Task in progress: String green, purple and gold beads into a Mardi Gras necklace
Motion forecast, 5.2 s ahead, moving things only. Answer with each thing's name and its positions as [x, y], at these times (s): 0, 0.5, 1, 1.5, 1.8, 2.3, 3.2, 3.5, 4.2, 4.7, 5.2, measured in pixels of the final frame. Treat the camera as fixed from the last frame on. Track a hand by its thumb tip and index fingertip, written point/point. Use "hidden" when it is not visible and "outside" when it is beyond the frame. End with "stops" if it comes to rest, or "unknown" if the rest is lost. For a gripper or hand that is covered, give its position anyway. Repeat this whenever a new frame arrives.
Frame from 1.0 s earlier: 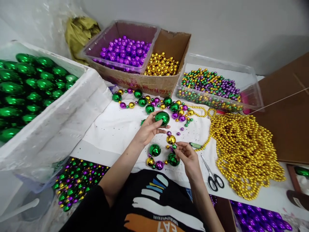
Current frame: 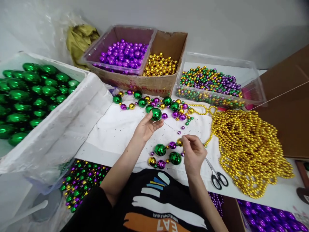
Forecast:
large green oval bead: [154, 113] [162, 124] [162, 124] [163, 124] [168, 125] [171, 138] [168, 138] [170, 142] [165, 140] [165, 139] [162, 140]
long beading needle: [172, 128] [177, 131] [174, 130] [172, 130] [174, 132] [176, 117] [228, 128] [203, 125] [280, 135] [276, 112] [220, 118]
partly strung bead necklace: [161, 164] [161, 164] [161, 164] [161, 164] [161, 164] [165, 165] [158, 160] [159, 161] [157, 152] stops
left hand: [152, 111]/[156, 113] [157, 116]/[165, 124] [158, 116]/[165, 124] [159, 116]/[166, 124] [164, 116]/[169, 120] [186, 109]/[195, 111] [161, 144]/[157, 141] [171, 146]/[172, 132] [168, 142]/[172, 140] [174, 142]/[172, 138] [177, 119]/[182, 119]
right hand: [183, 136]/[182, 138] [186, 138]/[182, 133] [179, 137]/[173, 131] [176, 135]/[168, 130] [177, 133]/[174, 135] [175, 131]/[171, 128] [213, 131]/[211, 133] [193, 134]/[191, 136] [240, 137]/[239, 139] [240, 135]/[235, 138] [212, 138]/[208, 142]

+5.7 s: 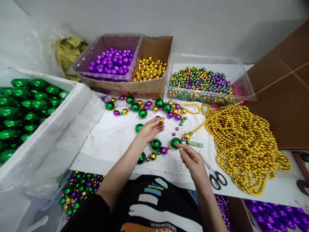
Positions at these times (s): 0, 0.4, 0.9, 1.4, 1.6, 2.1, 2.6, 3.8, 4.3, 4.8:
long beading needle: [177, 144] [171, 146] [171, 146] [171, 146] [171, 145] [170, 146] [184, 136] [170, 144] [170, 143] [168, 141]
small gold bead: [162, 121] [155, 121] [154, 122] [155, 121] [154, 121] [154, 122] [186, 145] [174, 150] stops
medium purple bead: [158, 118] [158, 118] [158, 118] [158, 118] [158, 118] [158, 118] hidden [155, 121] [158, 123] [160, 127]
left hand: [161, 119]/[163, 119] [154, 121]/[156, 120] [154, 123]/[154, 120] [154, 122]/[154, 119] [154, 122]/[153, 119] [155, 124]/[154, 121] [168, 122]/[167, 120] [151, 113]/[157, 119] [155, 116]/[161, 121] [157, 121]/[163, 125]
right hand: [179, 149]/[176, 145] [176, 156]/[173, 152] [177, 156]/[173, 152] [177, 155]/[173, 151] [177, 155]/[172, 151] [175, 153]/[171, 151] [186, 148]/[185, 149] [175, 154]/[175, 155] stops

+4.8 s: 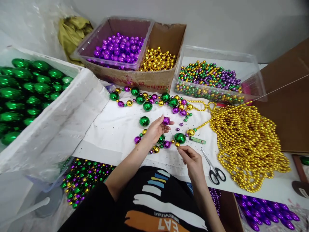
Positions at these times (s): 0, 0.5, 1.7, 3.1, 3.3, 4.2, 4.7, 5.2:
long beading needle: [173, 135] [170, 133] [191, 129] [179, 137] [178, 137] [186, 129] [194, 129] [194, 129]
small gold bead: [177, 144] [175, 143] [192, 142] [182, 146] [181, 146] [188, 147] [193, 145] [194, 144]
medium purple bead: [166, 121] [164, 117] [192, 135] [179, 140] [179, 139] [188, 140] [194, 138] [194, 137]
small green bead: hidden hidden hidden [170, 115] [169, 114] [186, 133] [194, 130] [194, 130]
left hand: [164, 113]/[169, 119] [161, 110]/[167, 115] [187, 120]/[190, 122] [169, 112]/[171, 113] [168, 112]/[170, 114] [181, 112]/[181, 113] [184, 118]/[185, 115] [183, 106]/[186, 107]
right hand: [178, 149]/[178, 149] [176, 146]/[174, 145] [192, 145]/[190, 146] [183, 150]/[182, 152] [182, 150]/[182, 152] [189, 149]/[187, 149] [194, 149]/[192, 148] [195, 149]/[193, 148]

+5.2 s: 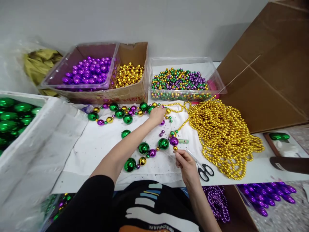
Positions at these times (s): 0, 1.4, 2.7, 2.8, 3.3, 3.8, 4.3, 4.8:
long beading needle: [172, 133] [156, 136] [150, 140] [149, 140] [150, 138] [158, 140] [175, 135] [178, 134]
small gold bead: [175, 148] [162, 152] [156, 154] [155, 153] [156, 152] [162, 155] [176, 151] [178, 149]
medium purple bead: [174, 141] [159, 145] [153, 148] [152, 148] [153, 146] [161, 149] [176, 145] [177, 142]
small green bead: [172, 133] [156, 137] [149, 140] [148, 140] [150, 139] [159, 142] [175, 137] [178, 135]
medium gold bead: hidden [140, 127] [142, 130] [141, 130] [145, 132] [158, 135] [175, 130] [178, 128]
left hand: [160, 113]/[164, 112] [142, 128]/[142, 121] [135, 122]/[146, 125] [135, 122]/[146, 125] [140, 125]/[151, 127] [146, 125]/[156, 130] [170, 120]/[171, 122] [168, 118]/[170, 120]
right hand: [176, 152]/[175, 152] [163, 156]/[163, 156] [157, 158]/[157, 159] [156, 158]/[156, 158] [155, 155]/[158, 153] [162, 158]/[164, 158] [175, 155]/[177, 155] [177, 153]/[178, 153]

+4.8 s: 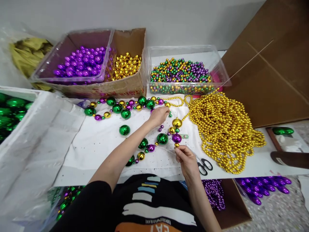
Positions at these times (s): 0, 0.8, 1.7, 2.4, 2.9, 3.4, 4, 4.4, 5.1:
long beading needle: [177, 130] [174, 131] [157, 137] [154, 137] [153, 135] [133, 122] [134, 119] [133, 118] [134, 112]
small gold bead: [177, 145] [174, 147] [163, 152] [160, 151] [159, 149] [143, 139] [145, 136] [145, 137] [141, 127]
medium purple bead: [177, 138] [174, 139] [160, 145] [157, 145] [156, 143] [139, 135] stops
small green bead: [177, 130] [174, 132] [157, 138] [154, 137] [153, 136] [134, 129] [136, 126] [136, 127] hidden
medium gold bead: [177, 123] [173, 125] [154, 131] [151, 130] [150, 130] [129, 123] [132, 121] [132, 122] [139, 127]
small purple bead: [162, 126] [161, 125] [149, 117] [145, 117] [145, 123] [128, 115] [130, 114] [131, 116] [142, 122]
left hand: [167, 113]/[169, 114] [164, 126]/[162, 125] [148, 115]/[149, 115] [144, 116]/[146, 115] [144, 122]/[145, 120] [120, 106]/[121, 109] [122, 97]/[121, 102] [120, 94]/[118, 99] [121, 91]/[120, 94]
right hand: [176, 149]/[177, 149] [174, 149]/[175, 150] [163, 156]/[165, 157] [160, 156]/[162, 157] [158, 153]/[160, 154] [150, 142]/[151, 139] [148, 136]/[149, 133] [150, 137]/[148, 134] [139, 123]/[141, 124]

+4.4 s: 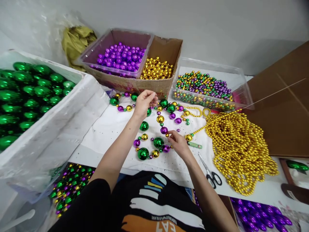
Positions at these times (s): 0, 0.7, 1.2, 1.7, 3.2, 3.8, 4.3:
large green oval bead: [158, 142] [158, 142] [151, 141] [144, 140] [139, 141] stops
long beading needle: [160, 116] [166, 110] [218, 108] [272, 99] [199, 119] [190, 120] [194, 120]
small gold bead: [167, 135] [165, 126] [157, 133] [149, 139] hidden [148, 142] [148, 142]
medium purple bead: [164, 130] [163, 132] [167, 135] [155, 137] hidden [153, 142] [153, 142]
small green bead: [162, 124] hidden hidden [161, 135] hidden [158, 142] [158, 142]
medium gold bead: [160, 119] [168, 125] [173, 130] [167, 132] hidden [163, 143] [163, 143]
small purple bead: [159, 113] [170, 122] [179, 128] [175, 130] hidden [168, 143] [168, 143]
left hand: [158, 91]/[154, 95] [164, 89]/[162, 91] [170, 143]/[175, 127] [150, 147]/[148, 140] [176, 133]/[178, 136] [156, 134]/[153, 135] [121, 102]/[118, 102]
right hand: [168, 138]/[166, 135] [164, 121]/[164, 124] [208, 107]/[205, 112] [215, 114]/[212, 116] [181, 132]/[179, 132] [175, 132]/[174, 135] [178, 133]/[176, 136]

